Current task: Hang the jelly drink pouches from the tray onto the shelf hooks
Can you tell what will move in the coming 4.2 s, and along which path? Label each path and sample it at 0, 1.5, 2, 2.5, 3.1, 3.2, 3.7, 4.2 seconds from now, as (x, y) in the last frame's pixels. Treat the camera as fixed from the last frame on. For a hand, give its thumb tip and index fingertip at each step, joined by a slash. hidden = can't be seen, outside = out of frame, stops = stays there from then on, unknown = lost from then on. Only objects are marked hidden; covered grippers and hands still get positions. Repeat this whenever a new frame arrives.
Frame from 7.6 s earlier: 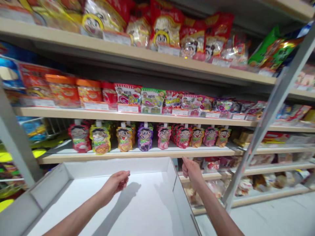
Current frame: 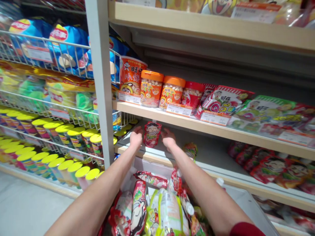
yellow jelly drink pouch: (190, 151) hidden (175, 139) (176, 137) (178, 140) stops
red jelly drink pouch: (176, 181) (176, 181) (176, 181) (176, 181) (181, 184) (182, 186) (182, 183) (180, 195)

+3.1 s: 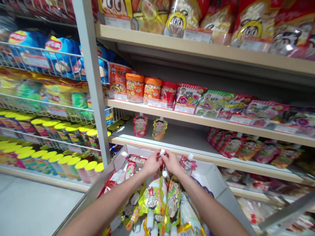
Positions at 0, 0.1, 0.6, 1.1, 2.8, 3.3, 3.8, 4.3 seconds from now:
red jelly drink pouch: (161, 161) (162, 162) (159, 157) (154, 162) (137, 127) (140, 127) stops
red jelly drink pouch: (137, 159) (137, 159) (137, 159) (137, 159) (137, 159) (140, 160) (153, 159) (163, 156)
left hand: (160, 162)/(162, 152) (162, 163)/(164, 156) (156, 151)/(159, 149) (152, 145)/(153, 146) (132, 130)/(133, 128) (133, 155)/(135, 157) (157, 148)/(155, 151) (162, 136)/(162, 133)
right hand: (163, 155)/(159, 152) (163, 155)/(160, 153) (168, 154)/(168, 147) (163, 159)/(159, 157) (149, 132)/(148, 130) (150, 163)/(147, 160) (161, 157)/(155, 156) (171, 152)/(167, 156)

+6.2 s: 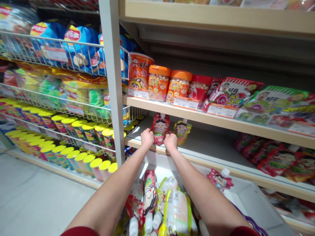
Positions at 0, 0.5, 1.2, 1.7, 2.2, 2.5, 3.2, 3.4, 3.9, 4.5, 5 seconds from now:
pink jelly drink pouch: (220, 180) (220, 182) (221, 186) (213, 175) (222, 186) (230, 189) (222, 183) (217, 177) (201, 146) (202, 137) (205, 138)
left hand: (151, 131)/(153, 130) (180, 163)/(182, 158) (210, 190)/(211, 183) (212, 183)/(208, 175) (221, 170)/(214, 169) (228, 169)/(222, 171) (216, 163)/(213, 164) (210, 167)/(209, 164) (191, 148)/(192, 145) (192, 144)/(191, 137) (203, 195)/(210, 194)

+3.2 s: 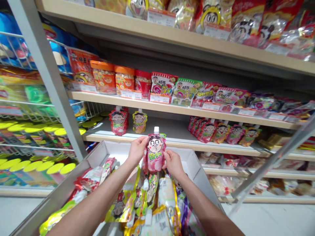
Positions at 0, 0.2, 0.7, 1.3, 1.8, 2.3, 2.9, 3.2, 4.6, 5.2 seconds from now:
pink jelly drink pouch: (155, 151) (154, 149) (150, 131) (156, 125) stops
orange jelly drink pouch: hidden hidden hidden hidden (151, 162) (161, 163) (163, 156) (150, 143) (172, 128) (173, 127)
left hand: (150, 138)/(152, 140) (148, 143)/(151, 142) (143, 134)/(146, 131) (148, 131)/(149, 126) (147, 165)/(154, 164) (155, 157)/(159, 151) (156, 152)/(159, 155) (143, 141)/(145, 144) unknown
right hand: (164, 152)/(162, 157) (162, 149)/(159, 153) (157, 132)/(154, 136) (162, 127)/(161, 127) (160, 166)/(158, 164) (167, 154)/(166, 157) (162, 141)/(166, 142) (161, 141)/(160, 139) (178, 129)/(177, 127) (180, 170)/(183, 176)

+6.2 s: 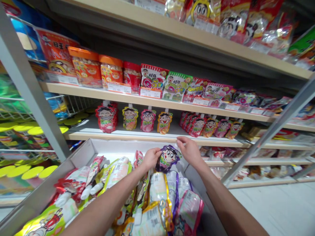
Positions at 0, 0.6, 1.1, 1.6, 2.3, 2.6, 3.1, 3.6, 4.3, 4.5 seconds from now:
purple jelly drink pouch: (168, 158) (178, 137) (183, 124) (181, 122) stops
purple jelly drink pouch: (172, 186) (172, 186) (172, 186) (172, 186) (173, 191) (172, 190) (172, 188) (174, 164) (155, 150) (158, 160)
left hand: (163, 152)/(164, 157) (170, 134)/(172, 138) (176, 128)/(177, 123) (175, 129)/(175, 123) (167, 175)/(171, 173) (167, 176)/(169, 178) (166, 176)/(170, 177) (169, 162)/(170, 172) (156, 147)/(160, 148) (157, 145)/(159, 145)
right hand: (177, 142)/(175, 141) (185, 137)/(182, 138) (189, 125)/(186, 125) unknown

